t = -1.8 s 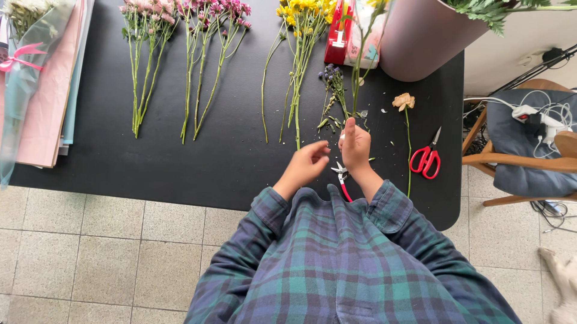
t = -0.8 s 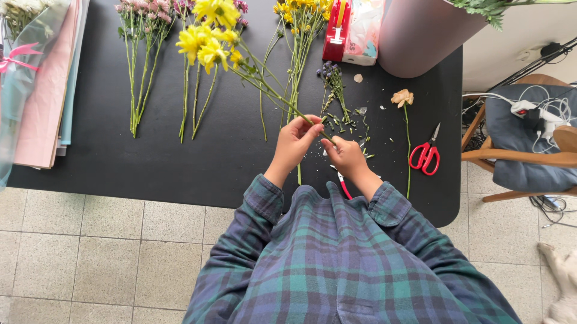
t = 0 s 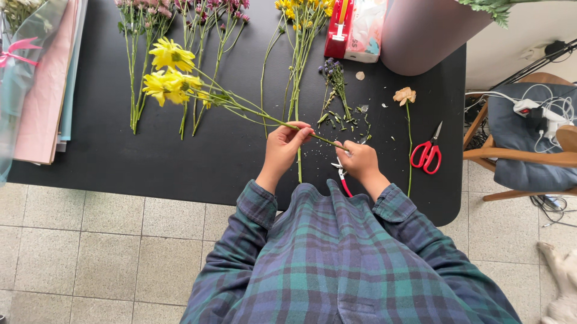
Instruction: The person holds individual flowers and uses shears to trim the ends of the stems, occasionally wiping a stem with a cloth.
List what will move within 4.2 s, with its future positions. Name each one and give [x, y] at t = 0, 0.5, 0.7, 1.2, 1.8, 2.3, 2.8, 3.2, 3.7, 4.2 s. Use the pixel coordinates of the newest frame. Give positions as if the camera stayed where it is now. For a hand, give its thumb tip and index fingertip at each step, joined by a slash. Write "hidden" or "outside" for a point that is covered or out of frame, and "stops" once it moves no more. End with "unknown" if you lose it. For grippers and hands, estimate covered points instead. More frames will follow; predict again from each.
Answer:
yellow flower spray with branching stem: [252, 112] [249, 132] [243, 131] [227, 139] [224, 141] [226, 140] [227, 140] [234, 135] [263, 147] [284, 159]
crumpled white tissue: [347, 153] [344, 154] [353, 154] [374, 138] [391, 142] stops
red-handled pruning shears: [343, 176] [343, 176] [343, 176] [343, 176] [350, 172] [352, 173] [357, 174] [368, 167] [359, 147] [352, 140]
left hand: [308, 128]/[309, 125] [319, 140]/[323, 137] [309, 134]/[314, 132] [288, 126]/[293, 123] [278, 122]/[283, 121] [277, 120]/[282, 119] [277, 119]/[283, 118] [275, 119]/[285, 121] [290, 127]/[300, 127] [312, 135]/[320, 135]
right hand: [334, 147]/[349, 155] [331, 155]/[352, 157] [339, 155]/[357, 158] [365, 145]/[379, 138] [337, 189]/[345, 163] [351, 193]/[358, 164] [360, 188]/[364, 168] [363, 179]/[369, 166] [348, 149]/[347, 141] [351, 126]/[350, 127]

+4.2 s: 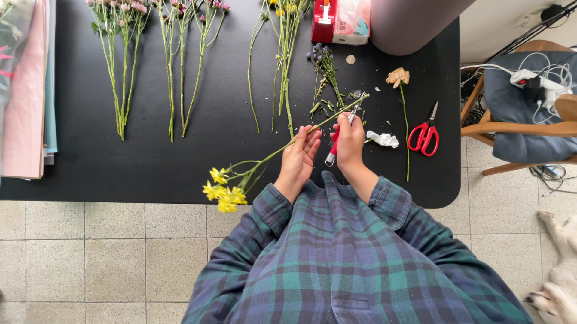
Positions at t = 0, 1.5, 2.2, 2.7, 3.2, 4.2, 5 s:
yellow flower spray with branching stem: [275, 154] [283, 154] [252, 144] [244, 143] [244, 142] [233, 140] [233, 139]
red-handled pruning shears: [341, 133] [339, 119] [359, 133] [359, 127] [360, 128] [354, 137] [351, 138]
left hand: [302, 128]/[310, 127] [311, 121]/[317, 123] [278, 122]/[287, 123] stops
right hand: [341, 116]/[341, 116] [346, 100]/[334, 117] [345, 139]/[358, 127] [349, 133]/[365, 119] [349, 134]/[365, 120] [343, 133]/[350, 141] [339, 143]/[349, 146]

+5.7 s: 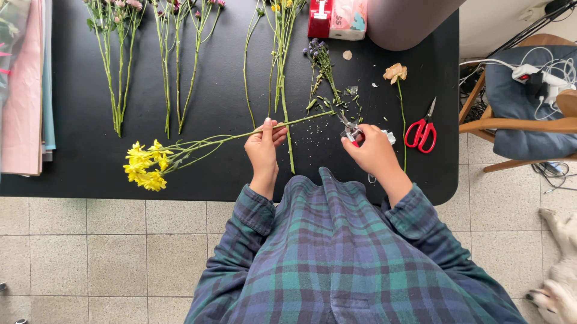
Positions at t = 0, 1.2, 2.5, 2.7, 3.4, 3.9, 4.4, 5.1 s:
yellow flower spray with branching stem: [229, 138] [247, 123] [224, 120] [225, 120] [223, 110] [211, 103] [185, 86] [197, 93]
red-handled pruning shears: [353, 133] [358, 143] [364, 150] [363, 150] [361, 152] [352, 162] [341, 139] [347, 137]
left hand: [268, 120]/[277, 123] [288, 119]/[299, 117] [305, 127]/[307, 124] [305, 128]/[308, 125] [304, 129]/[307, 126] [306, 126]/[308, 124] [285, 105]/[287, 103] [290, 107]/[294, 105]
right hand: [344, 142]/[354, 136] [348, 152]/[360, 134] [362, 163]/[371, 141] [361, 164]/[370, 141] [363, 164]/[366, 137] [334, 159]/[336, 165] [331, 146]/[340, 148] [343, 150]/[348, 132]

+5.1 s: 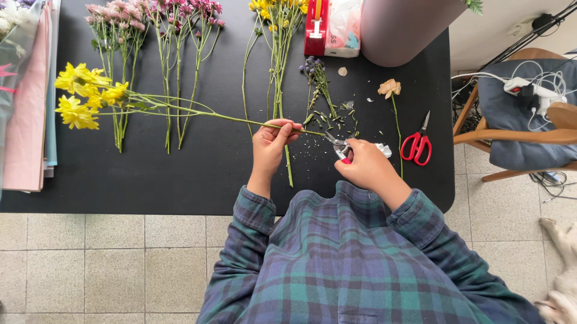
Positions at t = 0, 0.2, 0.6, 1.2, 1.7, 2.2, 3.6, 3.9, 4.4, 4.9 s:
yellow flower spray with branching stem: [198, 112] [200, 112] [212, 105] [195, 105] [198, 107] [190, 107] [205, 99] [206, 97] [206, 96] [243, 66]
red-handled pruning shears: [344, 152] [344, 152] [346, 152] [342, 164] [354, 163] [347, 155] [351, 161] [356, 156] [355, 159] [377, 182]
left hand: [289, 124]/[292, 122] [290, 125]/[293, 124] [296, 128]/[298, 126] [288, 128]/[291, 127] [280, 125]/[283, 124] [282, 126]/[286, 125] [276, 130]/[282, 129] [280, 130]/[285, 129] [293, 132]/[297, 130] [275, 141]/[273, 144]
right hand: [341, 165]/[346, 147] [342, 164]/[348, 143] [343, 164]/[352, 145] [333, 170]/[342, 173] [351, 174]/[351, 154] [354, 163]/[353, 147] [348, 173]/[352, 160] [348, 167]/[349, 149] [335, 162]/[334, 143] [361, 178]/[362, 164]

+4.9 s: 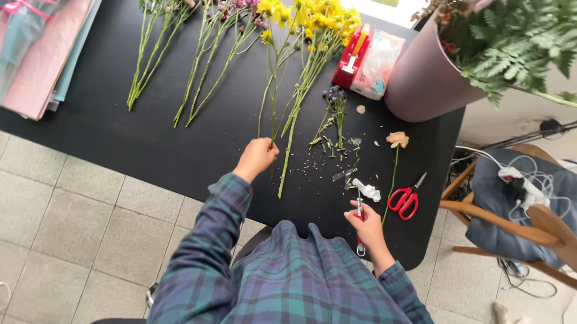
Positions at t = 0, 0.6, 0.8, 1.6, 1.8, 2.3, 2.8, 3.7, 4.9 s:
yellow flower spray with branching stem: [276, 76] [283, 99] stops
thin stem with small yellow flower head: [267, 88] [267, 88] [264, 80] [239, 47] [258, 72] [258, 85] [267, 124] [234, 148] [287, 176]
crumpled white tissue: [367, 190] [367, 190] [367, 190] [367, 190] [367, 190] [367, 190] [367, 190] [359, 194] [345, 214]
red-handled pruning shears: [360, 221] [333, 217] [312, 220] [334, 194] [349, 188] [371, 164] [369, 152] [378, 158] [378, 158]
left hand: [279, 150]/[276, 152] [283, 118]/[275, 117] [273, 107]/[266, 102] [253, 66]/[251, 70] [254, 86]/[251, 89] [254, 102]/[252, 97] [265, 140]/[272, 137] [254, 174]/[263, 174] [293, 185]/[296, 181]
right hand: [346, 212]/[352, 199] [323, 204]/[333, 197] [304, 208]/[315, 202] [324, 195]/[346, 187] [340, 190]/[362, 182] [362, 165]/[381, 153] [357, 158]/[375, 140] [366, 198]/[365, 192] [352, 211]/[348, 205]

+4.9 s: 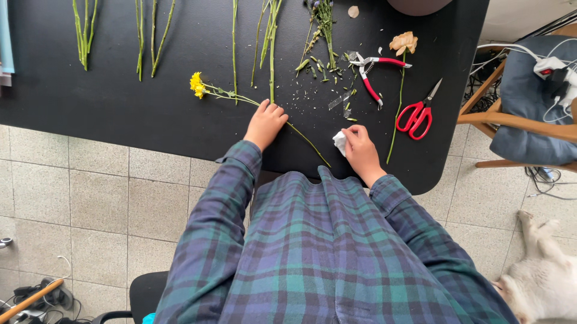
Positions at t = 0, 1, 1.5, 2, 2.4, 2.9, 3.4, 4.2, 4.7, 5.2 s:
thin stem with small yellow flower head: [269, 110] [264, 94] [263, 95] [264, 97] [264, 97] [260, 98] [258, 84] [265, 78] [286, 88] [283, 84]
crumpled white tissue: [341, 141] [330, 111] [318, 99] [334, 106] [336, 110] [333, 118] [384, 105] hidden hidden hidden
red-handled pruning shears: [372, 69] [372, 69] [372, 69] [372, 69] [372, 69] [372, 69] [372, 69] [377, 68] [413, 73] [412, 79]
left hand: [282, 121]/[284, 115] [281, 98]/[279, 92] [279, 98]/[277, 98] [279, 100]/[277, 99] [280, 98]/[279, 98] [278, 97]/[277, 99] [272, 86]/[274, 87] [269, 79]/[274, 79] [287, 89]/[290, 87] [283, 87]/[285, 84]
right hand: [348, 137]/[343, 131] [329, 126]/[329, 124] [320, 116]/[319, 116] [335, 124]/[333, 124] [335, 124]/[334, 124] [336, 126]/[334, 125] [380, 106]/[385, 100] [383, 91]/[392, 66] [381, 89]/[391, 71] [378, 87]/[389, 72]

